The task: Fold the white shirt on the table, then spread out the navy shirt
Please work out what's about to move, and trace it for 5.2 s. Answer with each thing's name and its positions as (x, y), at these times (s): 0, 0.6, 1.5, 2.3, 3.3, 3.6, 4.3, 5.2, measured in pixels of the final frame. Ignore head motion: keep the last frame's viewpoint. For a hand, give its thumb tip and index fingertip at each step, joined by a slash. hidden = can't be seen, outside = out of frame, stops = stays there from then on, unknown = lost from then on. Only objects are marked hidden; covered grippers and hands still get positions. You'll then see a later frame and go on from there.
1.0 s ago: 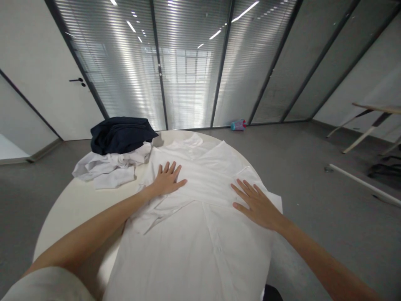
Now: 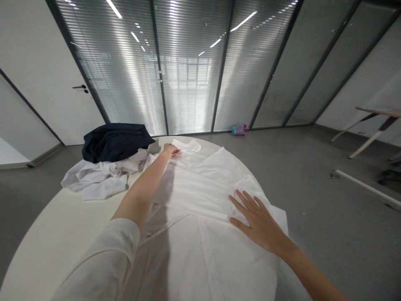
white button-up shirt: (202, 219) (200, 222) (197, 219) (192, 211) (192, 211) (192, 211) (192, 211) (194, 215)
left hand: (180, 140)/(180, 141) (172, 161)/(179, 159) (184, 166)/(181, 159) (182, 161)/(178, 154) (179, 161)/(177, 159) (178, 161)/(176, 160) (163, 193)/(171, 182) (150, 223)/(162, 202)
right hand: (230, 219)/(228, 197) (207, 154)/(205, 152) (189, 160)/(195, 154) (187, 158)/(194, 151) (191, 156)/(195, 153) (191, 156)/(196, 154) (192, 157)/(195, 154) (221, 151)/(220, 150)

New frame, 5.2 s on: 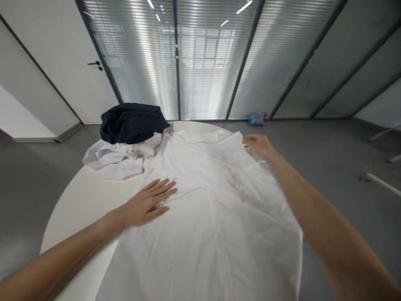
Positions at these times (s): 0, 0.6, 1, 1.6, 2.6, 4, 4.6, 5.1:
white button-up shirt: (207, 205) (204, 210) (207, 209) (213, 208) (199, 199) (193, 206) (188, 207) (198, 226)
left hand: (167, 209)/(179, 191) (191, 220)/(202, 216) outside (302, 259)/(337, 250) (246, 280)/(243, 274) outside/(220, 293) (218, 290)/(228, 287) (213, 202)/(218, 196)
right hand: (243, 142)/(241, 141) (301, 226)/(286, 226) outside/(297, 253) outside/(309, 266) (228, 131)/(231, 129) (206, 145)/(206, 145) (215, 189)/(199, 198) (282, 241)/(281, 232)

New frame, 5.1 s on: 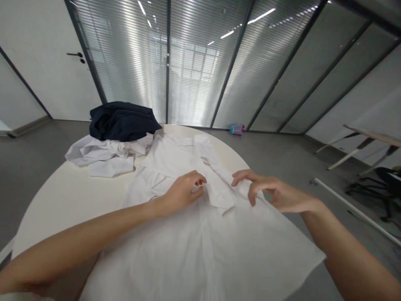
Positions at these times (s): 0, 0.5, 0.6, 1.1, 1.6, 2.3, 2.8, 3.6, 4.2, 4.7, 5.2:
white button-up shirt: (191, 213) (194, 212) (193, 212) (181, 209) (187, 206) (181, 203) (174, 200) (178, 208) (194, 203) (207, 204) (200, 204)
left hand: (203, 193)/(208, 189) (217, 186)/(216, 179) (213, 184)/(210, 172) (194, 228)/(212, 209) (217, 262)/(216, 258) (217, 286)/(217, 275) (202, 236)/(204, 235) (147, 162)/(146, 157) (165, 143)/(161, 145) (183, 140)/(179, 134) (190, 143)/(190, 137)
right hand: (255, 213)/(255, 209) (255, 211)/(254, 207) (251, 209)/(251, 206) (206, 172)/(198, 174) (195, 149)/(200, 147) (186, 144)/(194, 139) (181, 147)/(182, 144) (85, 289)/(86, 290) (156, 293)/(170, 285) (223, 282)/(224, 282) unknown

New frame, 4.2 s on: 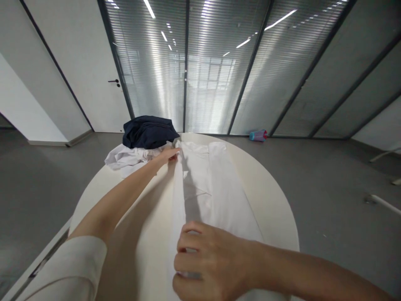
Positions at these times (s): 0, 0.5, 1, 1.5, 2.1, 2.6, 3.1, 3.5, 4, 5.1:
white button-up shirt: (210, 207) (223, 210) (217, 211) (217, 213) (223, 206) (223, 206) (223, 206) (223, 206) (223, 206) (210, 190)
left hand: (183, 150)/(179, 152) (199, 147)/(196, 141) (206, 150)/(206, 144) (209, 152)/(208, 150) (210, 154)/(210, 148) (211, 152)/(208, 145) (230, 182)/(229, 170) (212, 155)/(212, 152) (214, 160)/(214, 157) (211, 219)/(223, 201)
right hand: (175, 283)/(187, 280) (240, 287)/(241, 290) unknown

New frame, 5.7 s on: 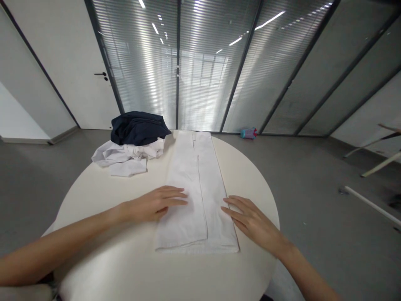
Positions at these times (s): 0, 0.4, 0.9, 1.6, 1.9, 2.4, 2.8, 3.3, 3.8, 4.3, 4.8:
white button-up shirt: (196, 186) (196, 186) (197, 174) (196, 170) (196, 171) (196, 172) (196, 171) (196, 171) (197, 170) (230, 197) (212, 201)
left hand: (171, 209)/(191, 205) (160, 220)/(175, 213) (164, 187)/(168, 192) (173, 190)/(174, 172) (169, 204)/(175, 184) (166, 197)/(169, 193) (200, 185)/(196, 170) (196, 189)/(195, 171) (205, 207)/(207, 193) (187, 179)/(182, 172) (188, 166)/(190, 160)
right hand: (233, 216)/(220, 210) (231, 212)/(221, 206) (230, 193)/(229, 199) (223, 189)/(225, 181) (224, 190)/(225, 184) (226, 190)/(226, 189) (197, 181)/(199, 168) (200, 185)/(202, 170) (203, 183)/(204, 171) (240, 187)/(238, 175) (225, 188)/(225, 183)

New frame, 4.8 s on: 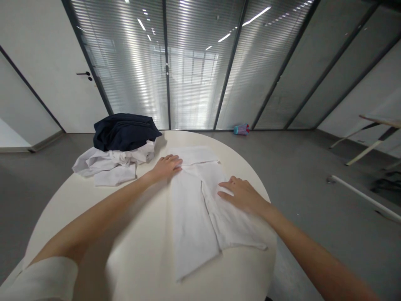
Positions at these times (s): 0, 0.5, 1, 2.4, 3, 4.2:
left hand: (180, 169)/(182, 163) (176, 161)/(174, 160) (175, 159)/(179, 157) (191, 158)/(188, 149) (204, 180)/(207, 172) (177, 241)/(191, 237)
right hand: (219, 191)/(219, 185) (213, 155)/(215, 155) (217, 157)/(217, 153) (196, 151)/(199, 147) (205, 170)/(203, 161) (251, 217)/(241, 219)

